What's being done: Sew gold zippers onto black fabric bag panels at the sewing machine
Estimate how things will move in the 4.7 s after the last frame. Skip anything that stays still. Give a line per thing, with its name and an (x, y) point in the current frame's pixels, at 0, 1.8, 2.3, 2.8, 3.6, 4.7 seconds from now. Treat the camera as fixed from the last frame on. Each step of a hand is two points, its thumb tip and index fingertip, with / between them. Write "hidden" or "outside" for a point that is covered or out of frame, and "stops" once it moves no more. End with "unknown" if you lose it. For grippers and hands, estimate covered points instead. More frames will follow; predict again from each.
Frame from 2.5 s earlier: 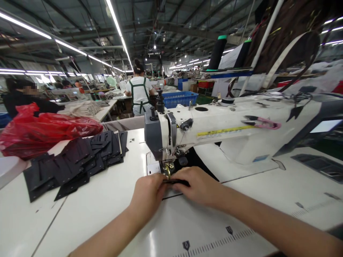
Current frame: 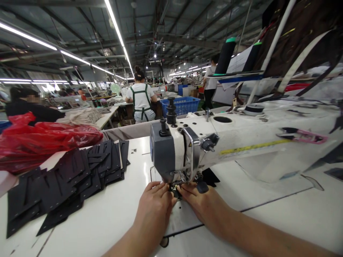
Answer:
black fabric panel with gold zipper and trim: (203, 178) (213, 203) (210, 203) (218, 212) (216, 215) (214, 208)
left hand: (175, 196)/(175, 198) (173, 215)/(186, 237) (234, 256)/(243, 241) (173, 209)/(177, 199) (175, 203)/(180, 204) (175, 195)/(176, 197)

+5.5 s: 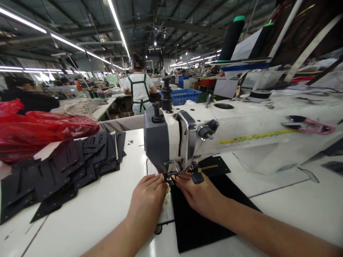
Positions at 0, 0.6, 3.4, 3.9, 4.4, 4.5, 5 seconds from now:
black fabric panel with gold zipper and trim: (206, 196) (226, 200) hidden hidden hidden hidden hidden
left hand: (169, 187)/(171, 188) (169, 205)/(170, 184) unknown
right hand: (179, 183)/(173, 187) (194, 205)/(190, 179) unknown

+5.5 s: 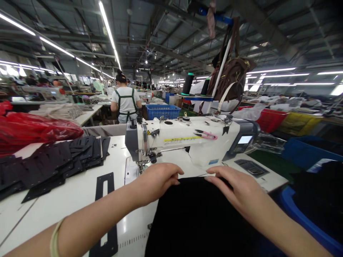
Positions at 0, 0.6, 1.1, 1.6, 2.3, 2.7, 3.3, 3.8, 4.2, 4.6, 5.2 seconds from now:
black fabric panel with gold zipper: (196, 218) (167, 222) (175, 213) (172, 205) (170, 201) (170, 203) (168, 204) stops
black slotted zipper trim strip: (105, 213) (105, 213) (105, 213) (105, 213) (105, 213) (105, 213) (105, 213) (105, 213) (106, 214) (107, 215) (147, 210)
left hand: (178, 180)/(183, 178) (141, 209)/(148, 210) (158, 231)/(154, 206) (156, 234)/(152, 180) (157, 234)/(151, 180) (155, 235)/(150, 180) (149, 241)/(151, 218) outside/(110, 225) unknown
right hand: (213, 179)/(209, 178) (178, 202)/(178, 203) (189, 184)/(192, 191) (176, 176)/(183, 167) (162, 225)/(157, 196) (152, 193)/(149, 177) (152, 194)/(146, 179) (152, 195)/(147, 180) (152, 190)/(143, 182) (150, 191)/(140, 182) (151, 199)/(140, 183)

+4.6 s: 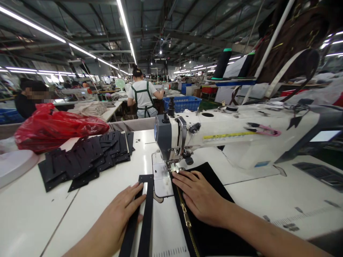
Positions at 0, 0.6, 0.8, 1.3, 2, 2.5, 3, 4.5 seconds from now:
black fabric panel with gold zipper: (206, 211) (207, 213) (207, 207) (204, 198) (207, 203) (204, 199) (199, 185) (199, 183)
black slotted zipper trim strip: (141, 216) (181, 216) (179, 213) (170, 202) (174, 210) (178, 203) (179, 193) (180, 190)
left hand: (137, 210)/(149, 195) (169, 196)/(178, 190) (170, 197)/(177, 190) (166, 203)/(178, 186) (169, 198)/(176, 188) (171, 193)/(178, 187) (171, 182)/(177, 175) (171, 181)/(177, 176)
right hand: (183, 193)/(171, 182) (185, 203)/(172, 184) (185, 200)/(174, 181) (183, 203)/(175, 180) (187, 202)/(178, 180) (188, 201)/(173, 182) (186, 188)/(171, 173) (187, 191)/(172, 175)

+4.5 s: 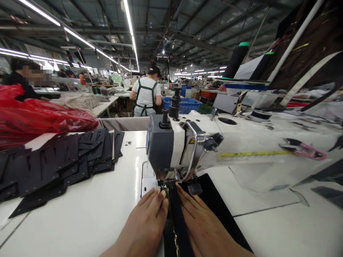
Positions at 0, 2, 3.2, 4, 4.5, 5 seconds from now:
black fabric panel with gold zipper: (205, 216) (209, 218) (194, 200) (196, 197) (205, 203) (200, 192)
black slotted zipper trim strip: (175, 218) (175, 219) (170, 204) (172, 202) (173, 203) (172, 193)
left hand: (165, 211)/(173, 201) (167, 214)/(171, 205) (156, 216)/(171, 204) (157, 215)/(171, 202) (162, 222)/(174, 217) (168, 207)/(172, 204)

